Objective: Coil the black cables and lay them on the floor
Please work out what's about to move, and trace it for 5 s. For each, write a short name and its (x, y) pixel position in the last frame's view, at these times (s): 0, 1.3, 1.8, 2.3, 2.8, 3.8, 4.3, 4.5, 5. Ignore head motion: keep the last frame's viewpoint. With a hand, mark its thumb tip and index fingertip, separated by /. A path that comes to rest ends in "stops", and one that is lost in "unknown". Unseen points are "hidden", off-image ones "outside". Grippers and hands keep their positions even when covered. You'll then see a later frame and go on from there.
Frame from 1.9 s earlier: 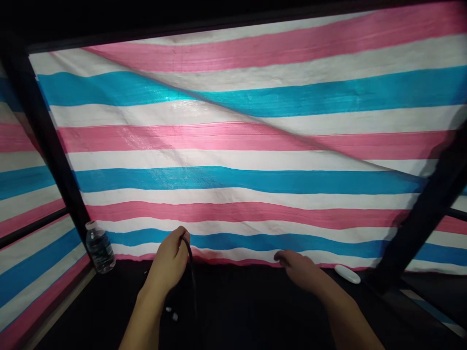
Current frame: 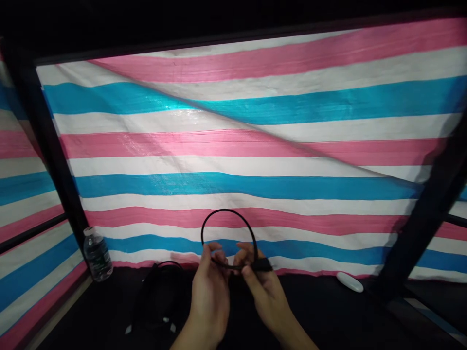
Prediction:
black cable: (228, 238) (265, 249) (244, 260) (247, 282) (249, 258) (251, 260) (237, 261) (245, 259) (254, 252)
left hand: (208, 244)/(218, 254) (224, 264)/(224, 270) (232, 263)/(224, 278) (239, 273)/(234, 285) (235, 265)/(231, 262) (239, 268)/(236, 271) (218, 244)/(208, 265) (225, 251)/(223, 268) (237, 316)/(235, 325)
right hand: (244, 265)/(238, 249) (292, 230)/(282, 231) (264, 250)/(256, 263) (256, 284)/(249, 268) (261, 268)/(271, 276) (280, 246)/(290, 269) (258, 251)/(268, 271) unknown

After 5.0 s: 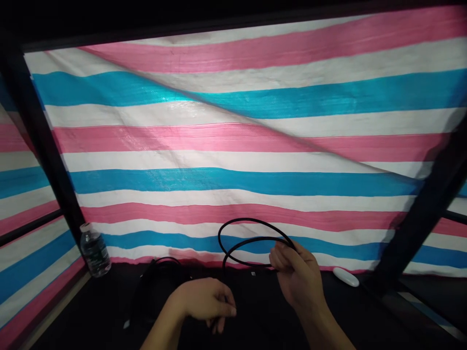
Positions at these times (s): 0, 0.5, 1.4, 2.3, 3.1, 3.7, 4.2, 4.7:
black cable: (252, 248) (246, 247) (227, 252) (213, 247) (244, 252) (221, 287) (231, 266) (223, 270)
left hand: (234, 311)/(233, 320) (233, 256)/(233, 264) (210, 240)/(193, 263) (198, 230)/(182, 254) (237, 285)/(218, 286) (237, 278)/(224, 294) (218, 266)/(209, 271) (227, 285)/(212, 291)
right hand: (275, 240)/(288, 263) (271, 235)/(281, 260) (240, 243)/(243, 250) unknown

